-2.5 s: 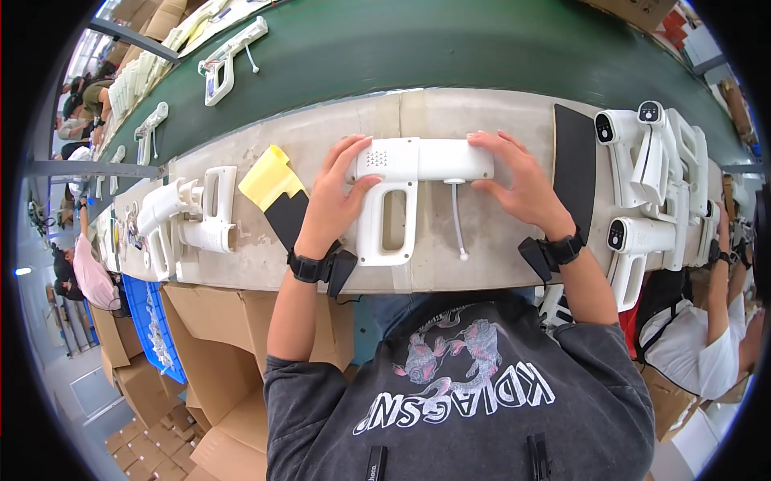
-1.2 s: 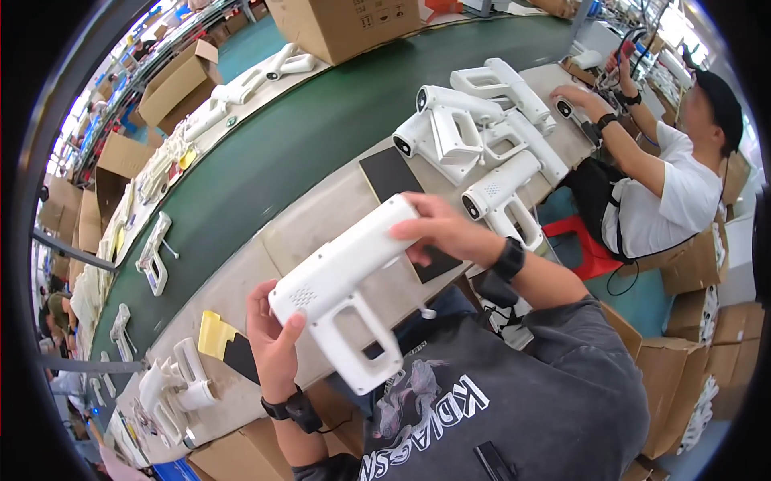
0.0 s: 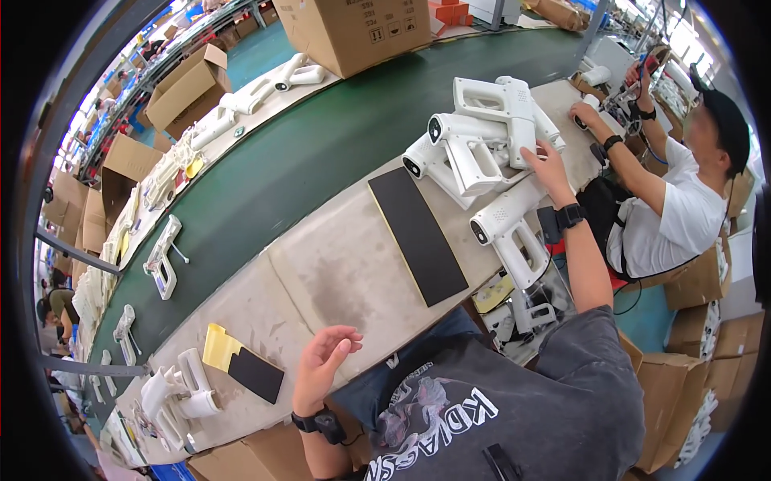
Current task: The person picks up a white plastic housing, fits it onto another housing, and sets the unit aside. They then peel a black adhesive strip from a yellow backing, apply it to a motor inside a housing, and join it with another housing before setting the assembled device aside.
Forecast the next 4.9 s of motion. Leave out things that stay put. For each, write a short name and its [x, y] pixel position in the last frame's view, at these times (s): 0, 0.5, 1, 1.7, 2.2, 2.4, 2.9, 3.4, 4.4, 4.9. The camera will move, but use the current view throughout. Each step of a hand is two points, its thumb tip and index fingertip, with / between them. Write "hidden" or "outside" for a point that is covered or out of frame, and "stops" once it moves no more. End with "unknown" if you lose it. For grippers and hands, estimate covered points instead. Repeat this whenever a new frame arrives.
open white housing with motor and wires: [163, 253] [163, 253] [163, 253] [168, 248] [203, 267] [245, 305] [269, 349] stops
yellow backing sheet with black adhesive strips: [241, 363] [241, 363] [241, 363] [241, 363] [241, 363] [241, 363] [241, 363] [245, 372] [299, 397] [300, 392]
left hand: [347, 342]/[352, 330] [288, 331]/[291, 322] [203, 298]/[181, 304] [184, 265]/[162, 285] [219, 302]/[194, 315] [280, 333]/[248, 346] [288, 359]/[256, 369] [254, 373]/[244, 370] [319, 409]/[301, 395] [318, 402]/[303, 386]
right hand: [520, 148]/[530, 142] [512, 173]/[509, 158] [403, 270]/[391, 250] [410, 268]/[404, 264] [403, 263]/[399, 260] [401, 262]/[397, 260] [401, 257]/[397, 255] [336, 319]/[327, 320] [300, 291]/[292, 284] [297, 318]/[284, 309]

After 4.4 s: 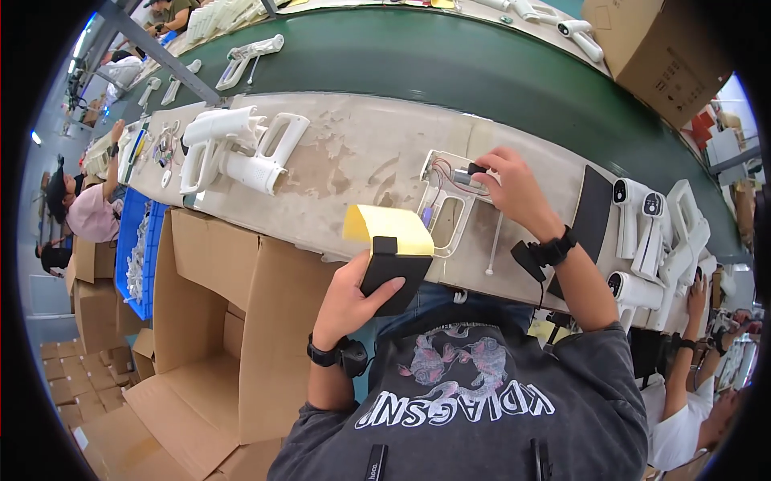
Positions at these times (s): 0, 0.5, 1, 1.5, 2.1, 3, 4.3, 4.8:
open white housing with motor and wires: [458, 190] [458, 190] [458, 190] [458, 190] [458, 190] [458, 190] [458, 190] [484, 193]
white housing cover: [214, 132] [214, 132] [214, 132] [214, 132] [214, 132] [213, 133] [446, 175] [469, 182]
yellow backing sheet with black adhesive strips: [393, 255] [398, 251] [404, 256] [342, 267] [335, 222] [369, 133] stops
small black adhesive strip: [384, 245] [392, 240] [414, 260] [427, 220] [423, 224] [425, 218] hidden hidden
left hand: [399, 282]/[393, 255] [408, 277]/[404, 250] [417, 301]/[415, 270] [344, 273]/[336, 244] [333, 223]/[309, 185] [215, 155]/[179, 151] [441, 204]/[392, 168] [434, 174]/[430, 136]
right hand: [478, 176]/[478, 165] [462, 194]/[460, 175] [425, 266]/[410, 248] [439, 221]/[424, 213] [441, 223]/[421, 219] [530, 238]/[521, 230] [503, 219]/[511, 171] [518, 210]/[523, 169]

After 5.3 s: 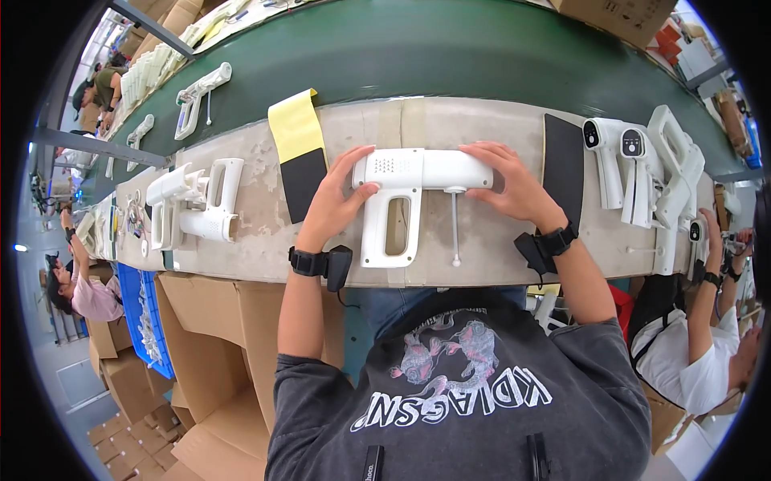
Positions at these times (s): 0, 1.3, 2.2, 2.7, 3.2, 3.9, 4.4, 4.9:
open white housing with motor and wires: [412, 188] [413, 200] [719, 178] [699, 201] hidden hidden hidden hidden
white housing cover: [410, 179] [411, 189] [729, 186] [706, 206] hidden hidden hidden hidden
open white housing with motor and wires: [200, 96] [200, 96] [200, 96] [200, 96] [200, 96] [200, 96] [226, 84] [253, 63]
left hand: [378, 186]/[372, 149] [380, 203]/[370, 154] [374, 220]/[381, 202] [386, 222]/[393, 208] [339, 201]/[341, 192] [252, 119]/[225, 116] [229, 115]/[199, 117] [245, 107]/[208, 105]
right hand: [474, 194]/[464, 148] [472, 191]/[472, 147] [721, 218]/[716, 213] [702, 213]/[698, 213] [694, 235]/[697, 224] [492, 230]/[487, 226] [489, 236]/[486, 231] [484, 226]/[481, 220]

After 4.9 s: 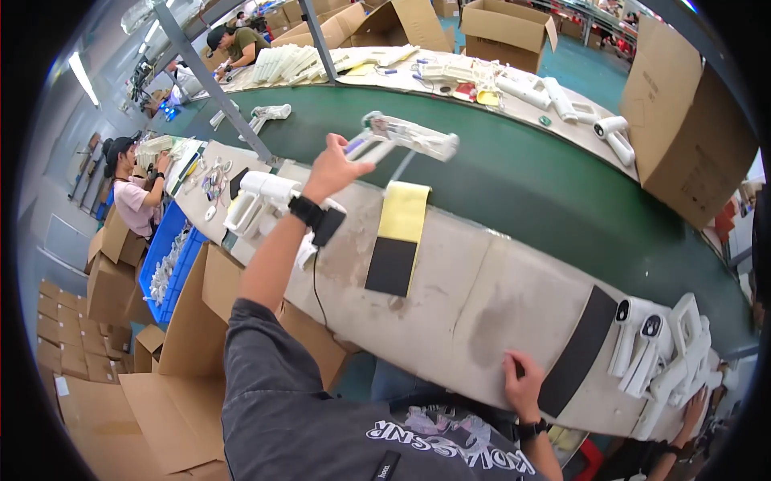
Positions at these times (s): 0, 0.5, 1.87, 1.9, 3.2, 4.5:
open white housing with motor and wires: [398, 137] [467, 298] [472, 314] stops
yellow backing sheet with black adhesive strips: [398, 238] [398, 238] [389, 349] [387, 353] [391, 348] [350, 336]
small black adhesive strip: hidden hidden [417, 362] [417, 366] [480, 300] [480, 300]
small black adhesive strip: hidden hidden hidden hidden [405, 340] [431, 327]
left hand: [372, 168]/[341, 143] [437, 330]/[419, 301] [391, 377]/[394, 352] [391, 380]/[395, 356] [395, 366]/[395, 345] [349, 352]/[342, 322]
right hand: [508, 358]/[508, 353] [504, 357]/[504, 352] [430, 368]/[419, 352] [429, 371]/[419, 355] [429, 348]/[425, 330] [450, 326]/[430, 319]

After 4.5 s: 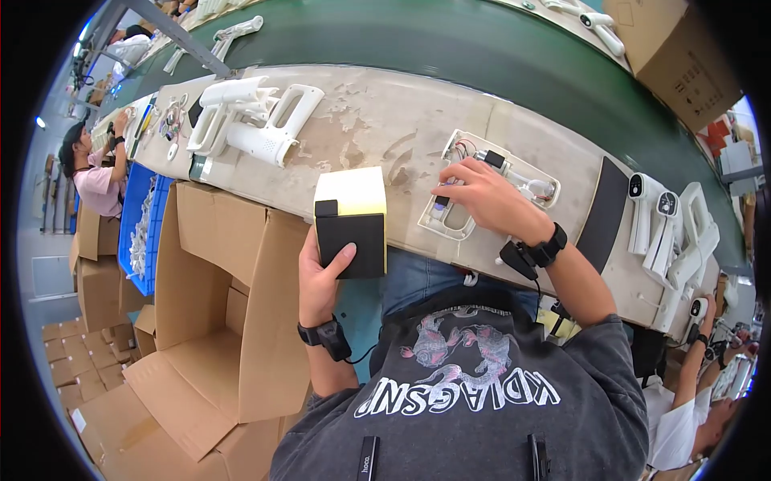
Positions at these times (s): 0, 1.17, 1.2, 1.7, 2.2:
white housing cover: [225, 102] [226, 101] [223, 104] [234, 69] [553, 137]
yellow backing sheet with black adhesive strips: [351, 224] [367, 117] stops
left hand: [353, 245]/[338, 212] [249, 112]/[214, 98] [243, 118]/[208, 105] [219, 115]/[190, 113] [457, 204]/[412, 165]
right hand: [462, 198]/[439, 192] [573, 236]/[566, 228] [576, 239]/[569, 231] [568, 230]/[565, 219] [537, 192]/[563, 144]

